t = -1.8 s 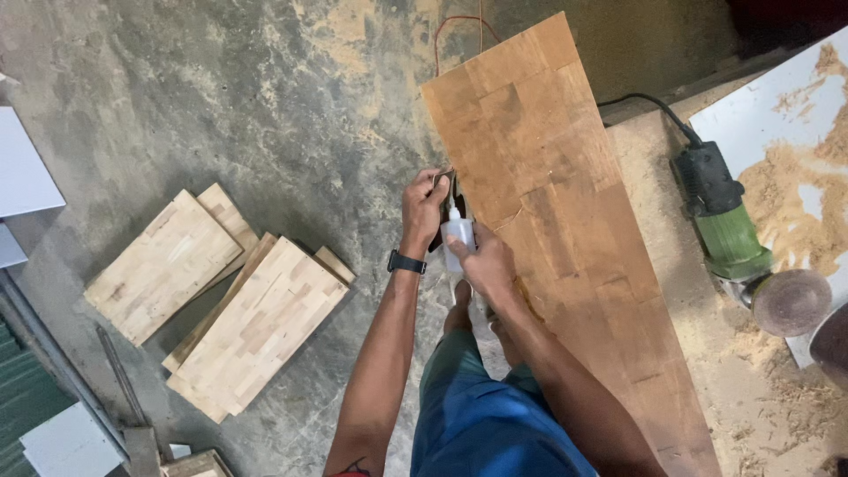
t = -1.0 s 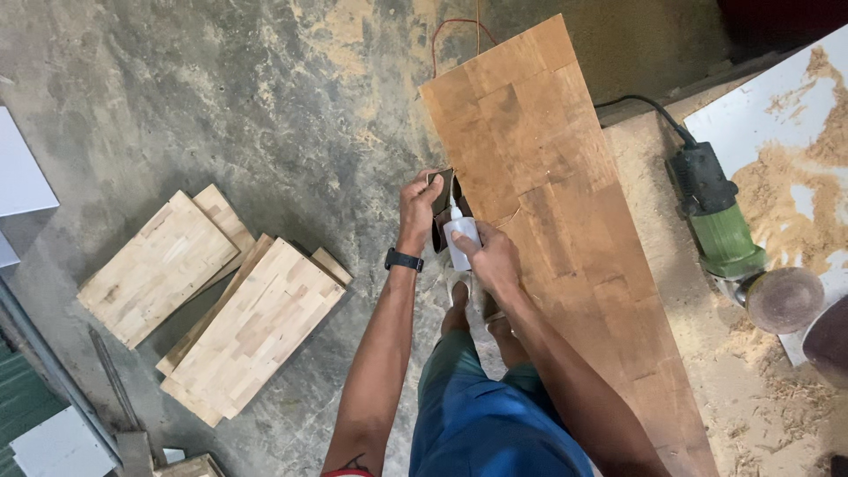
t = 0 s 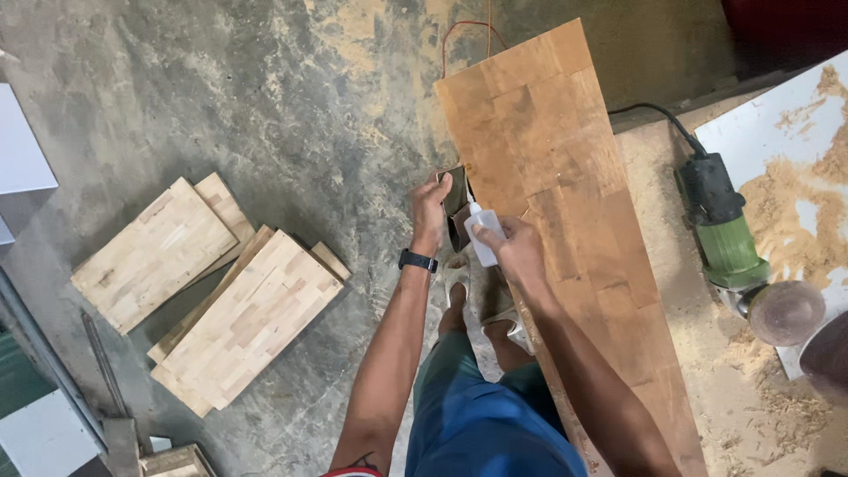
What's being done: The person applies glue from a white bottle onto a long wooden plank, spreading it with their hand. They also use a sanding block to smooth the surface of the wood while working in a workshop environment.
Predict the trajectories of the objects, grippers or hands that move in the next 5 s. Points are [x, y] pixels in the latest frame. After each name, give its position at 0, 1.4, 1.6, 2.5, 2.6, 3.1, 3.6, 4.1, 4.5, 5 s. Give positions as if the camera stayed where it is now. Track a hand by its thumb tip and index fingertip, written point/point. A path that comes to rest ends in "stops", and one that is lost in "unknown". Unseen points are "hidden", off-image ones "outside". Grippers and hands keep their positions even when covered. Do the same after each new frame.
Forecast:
white glue bottle: [484, 235] [622, 261] [613, 265] [622, 272] stops
dark folded sandpaper: [456, 197] [467, 209] [463, 203] [473, 194] [471, 190] [470, 187] [472, 191] [466, 188] [467, 194] [466, 187]
left hand: [445, 176]/[453, 187] [454, 171]/[465, 179] [451, 175]/[460, 183] [497, 203]/[460, 167] [496, 201]/[462, 166] [494, 198]/[458, 163] [495, 200]/[460, 167] [464, 181]/[457, 161] [468, 187]/[460, 164] [475, 188]/[461, 165]
right hand: [473, 232]/[482, 227] [589, 251]/[636, 246] [580, 257]/[607, 252] [575, 253]/[621, 251] stops

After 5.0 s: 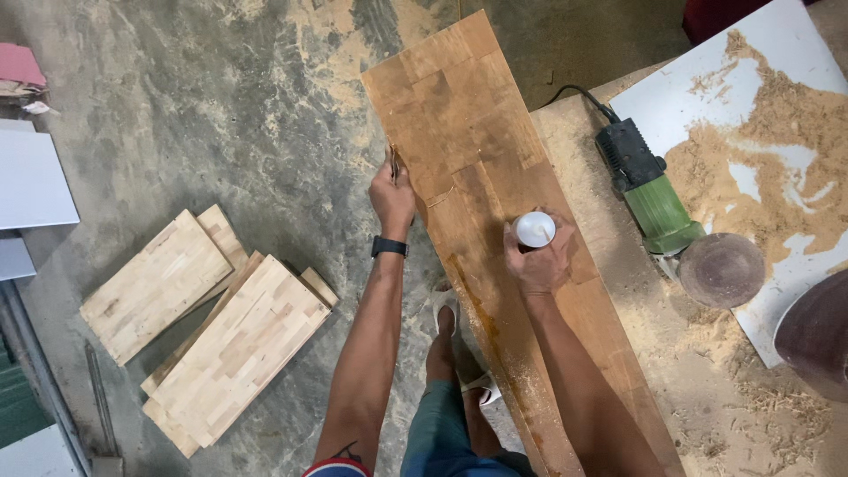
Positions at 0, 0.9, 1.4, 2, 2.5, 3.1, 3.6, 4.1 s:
dark folded sandpaper: [395, 168] [400, 177] [402, 165] [400, 166] [371, 180] [405, 165] stops
left hand: [402, 168]/[389, 147] [403, 163]/[391, 148] [418, 160]/[389, 147] [415, 164]/[389, 152] [393, 163]/[356, 173] [423, 159]/[390, 147] [412, 153]/[382, 140] [416, 156]/[386, 143]
right hand: [501, 225]/[546, 219] [503, 225]/[545, 217] [505, 224]/[544, 215] [535, 271]/[577, 240] [751, 221]/[765, 210] [620, 102]/[628, 99] [391, 110]/[394, 108] [401, 81]/[400, 87]

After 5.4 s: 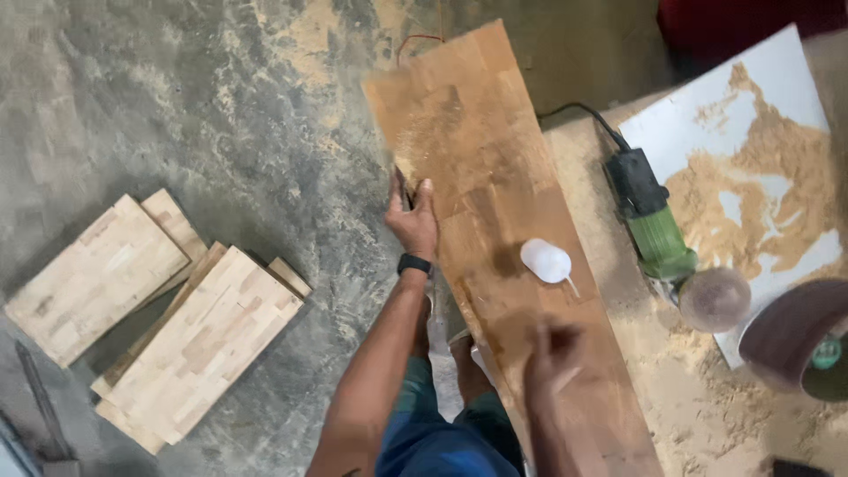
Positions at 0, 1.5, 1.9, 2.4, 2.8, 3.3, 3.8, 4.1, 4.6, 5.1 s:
dark folded sandpaper: [404, 192] [401, 197] [394, 189] [397, 191] [407, 205] [412, 218] [400, 187] [416, 219] [452, 305] [502, 405]
left hand: [425, 183]/[395, 169] [400, 188]/[403, 177] [397, 180]/[399, 166] [397, 180]/[395, 160] [406, 191]/[396, 173] [411, 210]/[404, 193] [396, 167]/[390, 148] [412, 212]/[408, 192] [448, 303]/[445, 284] [498, 406]/[498, 386]
right hand: [543, 324]/[556, 329] [561, 288]/[571, 282] [561, 289]/[570, 283] [564, 290]/[576, 284] [565, 291]/[571, 281] [564, 290]/[572, 281] [565, 285]/[575, 282] [566, 288]/[574, 284] [560, 277]/[574, 263] [581, 331]/[572, 307]

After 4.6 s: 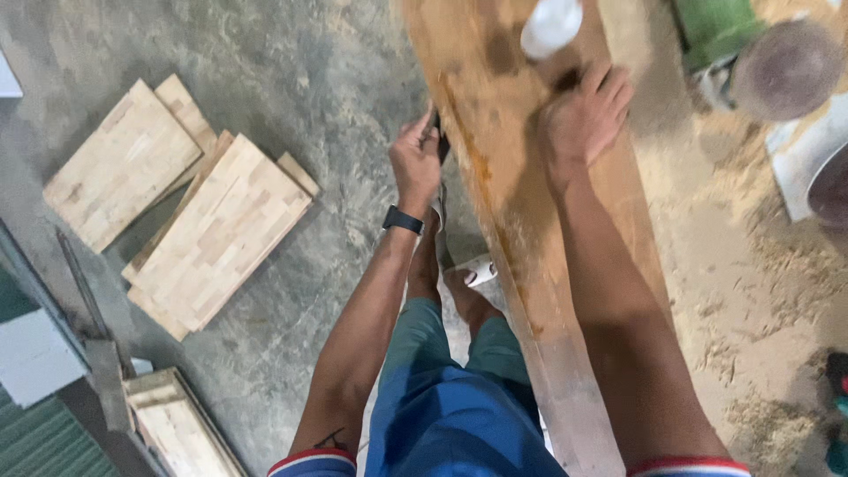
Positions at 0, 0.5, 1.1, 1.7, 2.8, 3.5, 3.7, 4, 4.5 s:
white glue bottle: [551, 25] [551, 25] [551, 25] [551, 25] [587, 345] [528, 220] [535, 235] [532, 225] [527, 222]
dark folded sandpaper: [437, 134] [489, 257] [521, 377] [527, 409] [537, 399] stops
left hand: [433, 132]/[429, 104] [484, 258]/[486, 233] [518, 385]/[523, 358] [531, 424]/[522, 384] [541, 409]/[522, 373] [542, 404]/[520, 374] [541, 402]/[520, 376] [542, 410]/[518, 371] [539, 410]/[518, 372]
right hand: [575, 97]/[595, 72] [590, 134]/[582, 113] [661, 472]/[667, 457] [573, 255]/[632, 197] [573, 367]/[593, 339] [518, 239]/[523, 231] [526, 256]/[527, 232] [528, 239]/[528, 235] [522, 234]/[523, 233]

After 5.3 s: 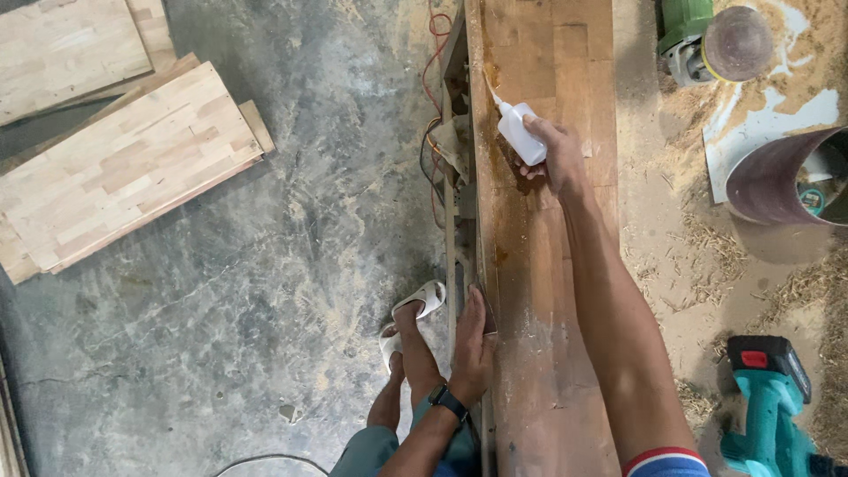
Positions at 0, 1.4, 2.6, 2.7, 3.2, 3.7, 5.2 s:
white glue bottle: [522, 133] [531, 204] [528, 203] [529, 202] [527, 194] [527, 186] [531, 246]
right hand: [525, 120]/[516, 136] [536, 190]/[530, 200] [534, 186]/[525, 200] [532, 183]/[522, 197] [537, 174]/[524, 190] [538, 165]/[523, 181] [537, 227]/[526, 239]

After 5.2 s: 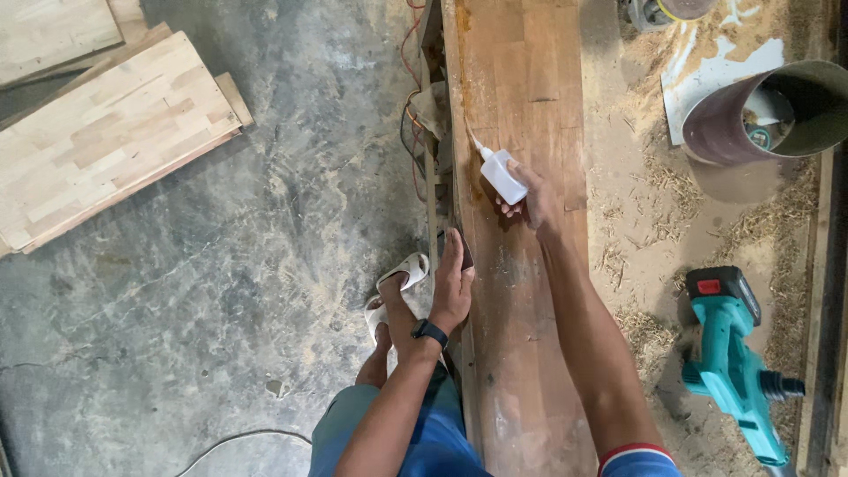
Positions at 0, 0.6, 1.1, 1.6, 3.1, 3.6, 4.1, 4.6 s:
white glue bottle: [504, 176] [504, 190] [504, 201] [504, 212] [509, 251] [510, 263] [510, 279] [512, 290]
dark folded sandpaper: [464, 250] [465, 252] [466, 253] [466, 253] [467, 252] [467, 252] [449, 263] [358, 394]
left hand: [470, 261]/[455, 230] [470, 262]/[456, 231] [470, 262]/[456, 231] [467, 264]/[456, 229] [471, 260]/[456, 228] [470, 260]/[456, 228] [449, 279]/[440, 249] [355, 404]/[338, 382]
right hand: [510, 161]/[501, 178] [510, 176]/[502, 191] [509, 189]/[502, 201] [511, 199]/[502, 214] [514, 241]/[506, 250] [515, 253]/[506, 261] [518, 270]/[508, 276] [519, 283]/[510, 288]

